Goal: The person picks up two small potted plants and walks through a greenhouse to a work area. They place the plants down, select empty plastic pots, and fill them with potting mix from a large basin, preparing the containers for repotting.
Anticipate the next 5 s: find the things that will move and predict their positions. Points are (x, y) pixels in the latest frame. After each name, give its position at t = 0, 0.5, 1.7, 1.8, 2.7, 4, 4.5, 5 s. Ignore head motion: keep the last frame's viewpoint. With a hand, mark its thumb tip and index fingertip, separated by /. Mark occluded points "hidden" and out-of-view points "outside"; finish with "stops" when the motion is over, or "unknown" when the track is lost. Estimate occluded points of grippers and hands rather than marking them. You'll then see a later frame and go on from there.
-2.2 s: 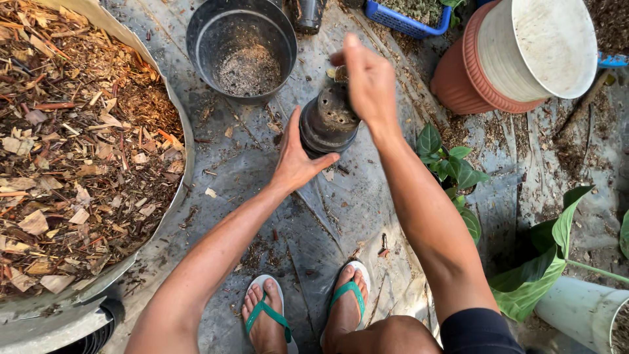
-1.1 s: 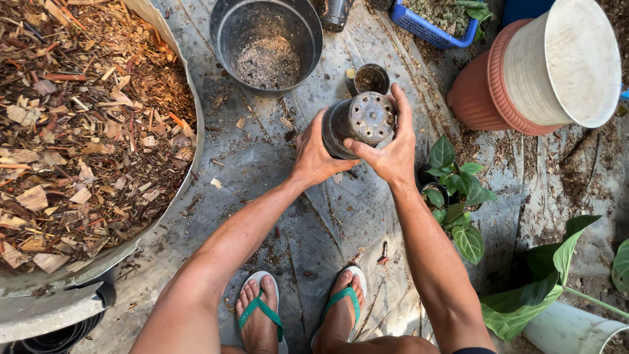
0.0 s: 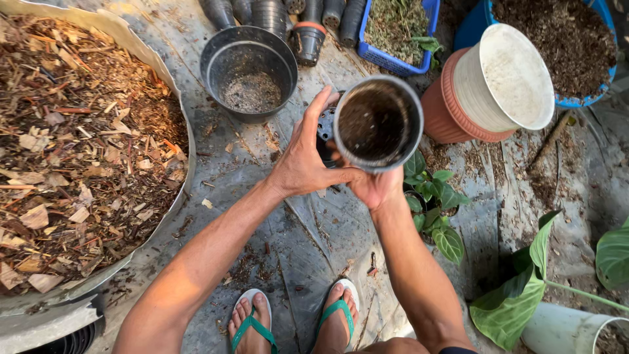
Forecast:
dusty black plastic pot: (377, 124) (329, 138) (294, 164) (290, 164) (281, 154) (190, 143) (174, 153) (154, 157)
left hand: (359, 177)/(324, 88) (327, 176)/(303, 107) (258, 142)/(276, 139) (256, 143)/(275, 141) (237, 134)/(260, 126) (144, 133)/(183, 135) (130, 143)/(166, 147) (100, 159)/(133, 147)
right hand: (387, 127)/(353, 119) (369, 139)/(361, 111) (319, 153)/(319, 141) (318, 157)/(311, 139) (300, 139)/(296, 127) (208, 126)/(199, 107) (170, 130)/(164, 116) (155, 131)/(158, 119)

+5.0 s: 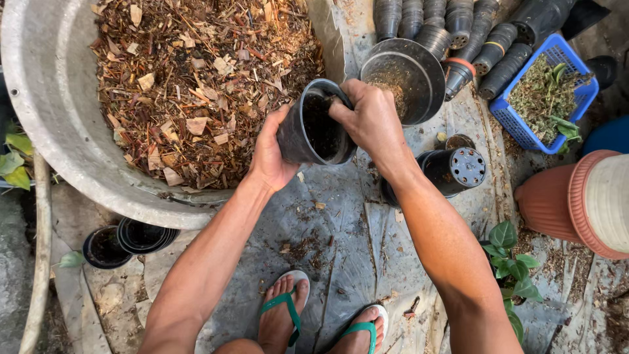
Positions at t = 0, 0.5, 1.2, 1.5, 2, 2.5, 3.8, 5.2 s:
dusty black plastic pot: (317, 124) (310, 131) (309, 134) (296, 106) (286, 79) (268, 83) (277, 97) (272, 101)
left hand: (280, 106)/(304, 107) (278, 110)/(301, 123) (279, 110)/(301, 125) (257, 96)/(293, 103) (238, 69)/(252, 62) (222, 76)/(232, 90) (222, 84)/(236, 103) (217, 86)/(234, 98)
right hand: (334, 104)/(338, 95) (323, 107)/(325, 97) (311, 102)/(318, 78) (355, 86)/(350, 81) (329, 56)/(301, 58) (276, 79)/(291, 43) (280, 115)/(287, 69) (300, 109)/(294, 63)

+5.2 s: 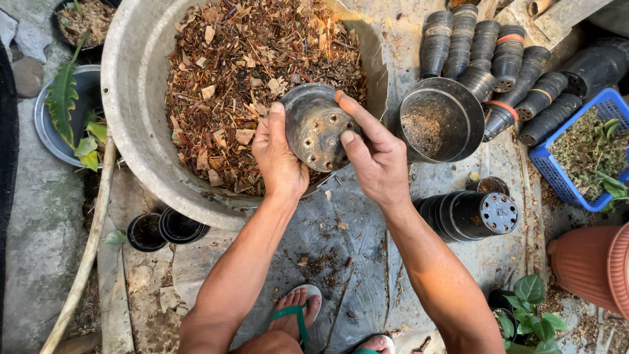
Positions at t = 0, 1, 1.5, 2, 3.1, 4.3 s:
dusty black plastic pot: (317, 128) (313, 130) (314, 127) (308, 122) (310, 121) (312, 142)
left hand: (272, 109)/(284, 120) (263, 112)/(276, 123) (262, 114)/(275, 128) (249, 115)/(267, 124) (253, 114)/(271, 122) (272, 127)/(289, 128)
right hand: (342, 139)/(344, 99) (348, 158)/(345, 118) (335, 165)/(337, 161) (335, 166)/(340, 164) (333, 168)/(335, 165) (390, 178)/(408, 180)

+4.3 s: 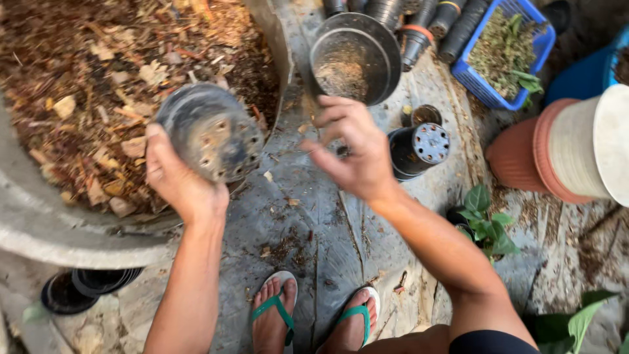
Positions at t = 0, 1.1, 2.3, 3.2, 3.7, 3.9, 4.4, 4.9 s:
dusty black plastic pot: (208, 133) (298, 148) (304, 152) (303, 152) (302, 153) (303, 153) (298, 153) (308, 143)
black plastic pot with drainage holes: (421, 148) (471, 141) (458, 141) (450, 139) (448, 140) (450, 141) (484, 130) (494, 146)
left hand: (147, 131)/(172, 125) (261, 124)/(277, 125) (268, 125)/(284, 127) (266, 124)/(284, 127) (266, 125)/(283, 127) (265, 127)/(282, 127) (258, 129)/(277, 127) (262, 135)/(279, 132)
right hand: (307, 147)/(326, 143) (427, 173)/(547, 144) (430, 183)/(489, 178) (425, 182)/(484, 174) (425, 179)/(482, 176) (425, 179)/(483, 167) (461, 162)/(523, 159) (488, 178)/(543, 167)

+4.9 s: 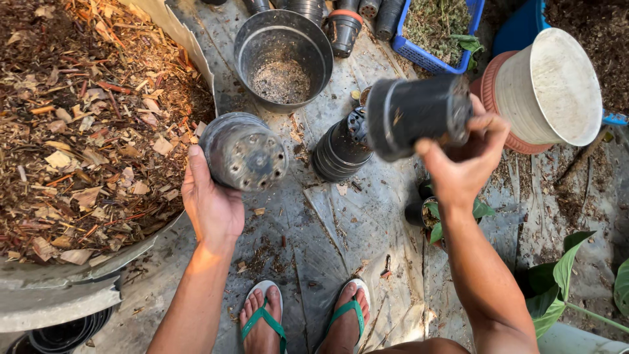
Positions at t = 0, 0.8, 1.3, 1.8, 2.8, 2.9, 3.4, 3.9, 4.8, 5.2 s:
dusty black plastic pot: (243, 151) (270, 211) hidden hidden hidden hidden hidden hidden hidden hidden
black plastic pot with drainage holes: (420, 116) (287, 202) (285, 212) (257, 210) stops
shiny black plastic pot: (357, 129) (359, 132) (395, 123) (447, 118) (363, 81) (371, 86) (451, 99) (446, 82) (466, 63) (437, 2)
short stack of black plastic pots: hidden (346, 146) (352, 143) (384, 125) (302, 122) (299, 128) (305, 140) (357, 133) (340, 156) (340, 156)
left hand: (190, 153)/(209, 146) (253, 192)/(261, 189) (260, 195)/(262, 199) (248, 192)/(233, 180) (306, 141)/(310, 145) (295, 142)/(300, 137) (285, 145)/(291, 131) (326, 122)/(335, 113) (316, 144)/(308, 140) (395, 51)/(361, 10)
right hand: (418, 149)/(469, 128) (348, 147)/(375, 95) (397, 123)/(424, 88) (489, 118)/(483, 88) (368, 112)/(393, 60) (391, 103)/(407, 64) (437, 109)/(474, 86) (450, 95)/(472, 87) (488, 83)/(484, 79) (478, 19)/(440, 17)

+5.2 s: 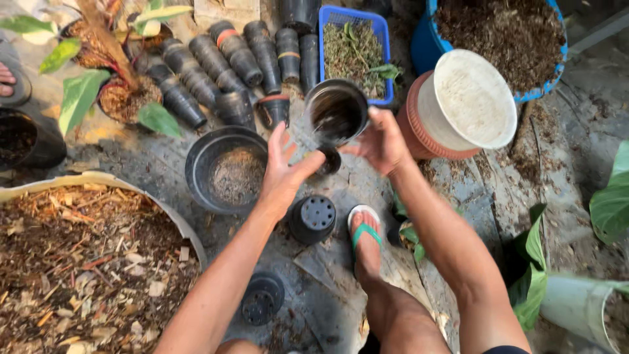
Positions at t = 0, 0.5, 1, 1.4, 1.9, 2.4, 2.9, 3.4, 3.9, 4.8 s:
shiny black plastic pot: (336, 112) (317, 77) (311, 99) (304, 97) (271, 98) (266, 89) (308, 68) outside outside outside
black plastic pot with soil residue: (376, 7) (376, 7) (376, 7) outside outside (296, 158) (315, 174) stops
left hand: (318, 160)/(280, 127) (334, 101)/(294, 65) (328, 115)/(286, 86) (326, 114)/(282, 86) (302, 113)/(254, 89) (295, 111)/(234, 77) (324, 77)/(294, 75) (343, 97)/(325, 93) (322, 134)/(309, 109) (324, 133)/(312, 112)
right hand: (374, 112)/(347, 106) (373, 15)/(370, 19) (387, 10)/(396, 1) outside (358, 5)/(355, 5) (331, 166)/(314, 163) (324, 118)/(333, 85) (383, 7)/(387, 19) outside outside

